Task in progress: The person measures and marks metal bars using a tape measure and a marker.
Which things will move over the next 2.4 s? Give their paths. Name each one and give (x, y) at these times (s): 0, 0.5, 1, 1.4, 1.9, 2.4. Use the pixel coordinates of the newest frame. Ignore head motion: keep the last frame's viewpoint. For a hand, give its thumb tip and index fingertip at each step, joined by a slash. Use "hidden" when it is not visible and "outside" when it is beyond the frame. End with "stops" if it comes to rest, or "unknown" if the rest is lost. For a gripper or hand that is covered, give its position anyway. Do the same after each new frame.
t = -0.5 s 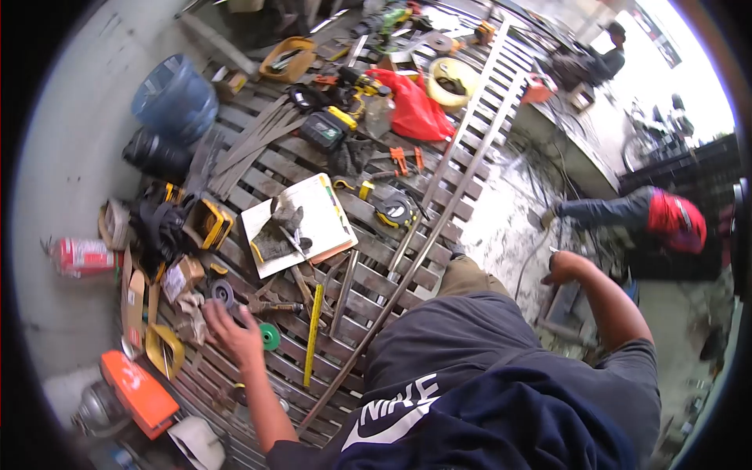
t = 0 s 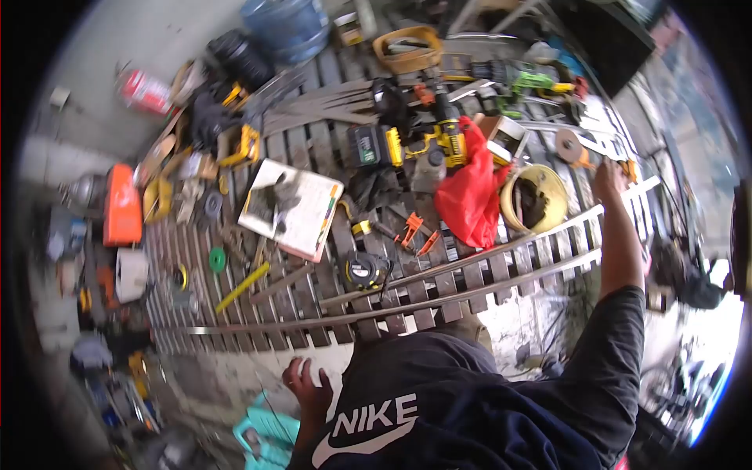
orange and black cordless angle grinder: (599, 161) (588, 144) (615, 268) (279, 460) outside outside
left hand: (321, 372)/(309, 361) (337, 418)/(324, 410) (433, 370)/(406, 344) (387, 453)/(375, 407) outside outside
right hand: (601, 171)/(605, 160) (587, 146)/(586, 131) (612, 201)/(627, 169) (329, 419)/(367, 366) outside outside

